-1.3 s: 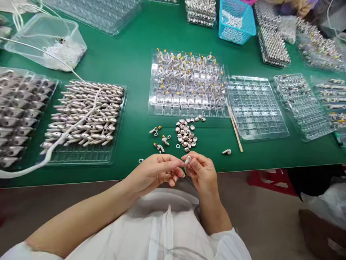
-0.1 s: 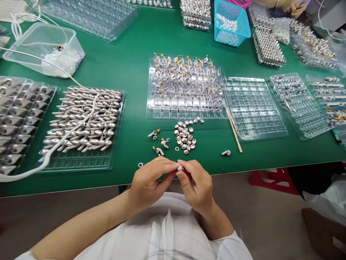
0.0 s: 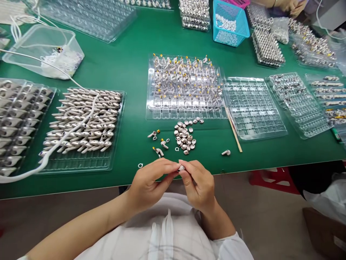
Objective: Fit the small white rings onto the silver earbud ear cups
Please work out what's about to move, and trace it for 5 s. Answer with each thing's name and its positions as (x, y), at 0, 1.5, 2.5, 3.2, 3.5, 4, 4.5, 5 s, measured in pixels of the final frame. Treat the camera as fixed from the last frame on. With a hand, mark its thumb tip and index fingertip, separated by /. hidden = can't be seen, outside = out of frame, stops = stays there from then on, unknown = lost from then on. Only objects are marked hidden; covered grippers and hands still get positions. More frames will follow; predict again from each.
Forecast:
white earbud: (182, 168) (177, 183) (175, 178) (180, 178) (178, 178) (180, 179) (181, 184) (181, 186)
left hand: (174, 173)/(182, 168) (176, 186)/(180, 169) (178, 180)/(181, 169) (179, 182)/(181, 173) (173, 180)/(177, 182) (177, 181)/(180, 184) (181, 186)/(181, 191) (179, 192)/(180, 166)
right hand: (184, 174)/(179, 162) (180, 187)/(174, 175) (178, 183)/(173, 171) (181, 182)/(175, 171) (180, 182)/(175, 169) (179, 184)/(173, 171) (182, 189)/(177, 177) (183, 190)/(176, 179)

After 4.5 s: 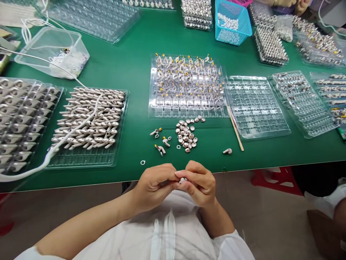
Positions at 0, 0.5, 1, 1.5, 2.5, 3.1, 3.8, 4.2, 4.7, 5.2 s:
white earbud: (183, 181) (182, 182) (182, 184) (181, 182) (182, 181) (181, 182) (181, 180) (181, 177) (186, 172) (182, 185)
left hand: (182, 182)/(182, 188) (180, 188)/(182, 163) (184, 196)/(191, 175) (182, 192)/(191, 173) (182, 188)/(190, 171) (180, 186)/(191, 170) (180, 186)/(190, 169) (182, 182)/(187, 168) (184, 174)/(177, 163) (180, 188)/(181, 184)
right hand: (183, 185)/(178, 173) (184, 186)/(177, 176) (182, 189)/(176, 184) (181, 188)/(175, 182) (182, 186)/(178, 175) (183, 188)/(175, 179) (183, 185)/(176, 177) (182, 181)/(175, 173) (187, 178)/(185, 162) (185, 190)/(184, 173)

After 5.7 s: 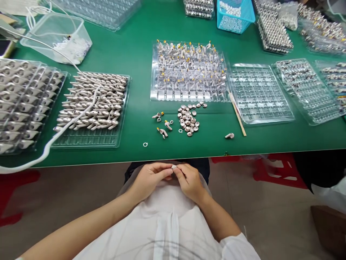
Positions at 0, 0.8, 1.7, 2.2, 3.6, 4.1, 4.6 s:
left hand: (175, 170)/(175, 168) (176, 165)/(176, 161) (177, 163)/(176, 164) stops
right hand: (176, 169)/(172, 173) (175, 162)/(173, 169) stops

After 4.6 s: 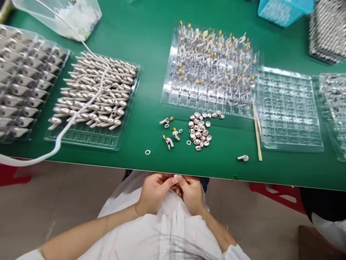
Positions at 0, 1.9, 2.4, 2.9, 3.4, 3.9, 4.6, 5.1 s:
white earbud: (176, 176) hidden (344, 169) stops
white earbud: (243, 157) (243, 157) (243, 157) (238, 156) (188, 159) (186, 159) (186, 164) (187, 166)
right hand: (178, 174)/(174, 183) outside (303, 182)/(298, 171) (243, 162)/(240, 153) (193, 166)/(189, 155) (187, 167)/(186, 157) (186, 171)/(187, 163) (192, 173)/(192, 164)

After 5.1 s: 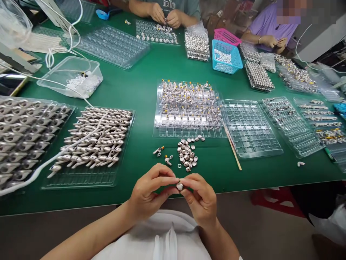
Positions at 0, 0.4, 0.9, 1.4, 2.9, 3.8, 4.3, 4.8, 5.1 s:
left hand: (175, 187)/(180, 183) (181, 190)/(183, 184) (181, 187)/(184, 182) (180, 180)/(183, 187) (176, 185)/(184, 182) (181, 187)/(186, 184) (176, 183)/(184, 181) stops
right hand: (184, 192)/(182, 184) (186, 190)/(183, 182) (189, 189)/(186, 179) (184, 190)/(182, 174) (184, 189)/(182, 174) (189, 190)/(186, 179) (185, 187)/(182, 179) stops

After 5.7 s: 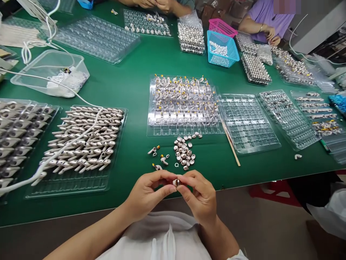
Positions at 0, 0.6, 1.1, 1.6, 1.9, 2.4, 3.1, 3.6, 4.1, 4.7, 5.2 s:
left hand: (176, 186)/(179, 180) (175, 187)/(178, 181) (175, 187)/(177, 186) (177, 187)/(180, 183) (175, 184)/(179, 184) (173, 185)/(181, 183) (172, 185)/(180, 185) (170, 187)/(178, 185) (170, 190)/(179, 188) stops

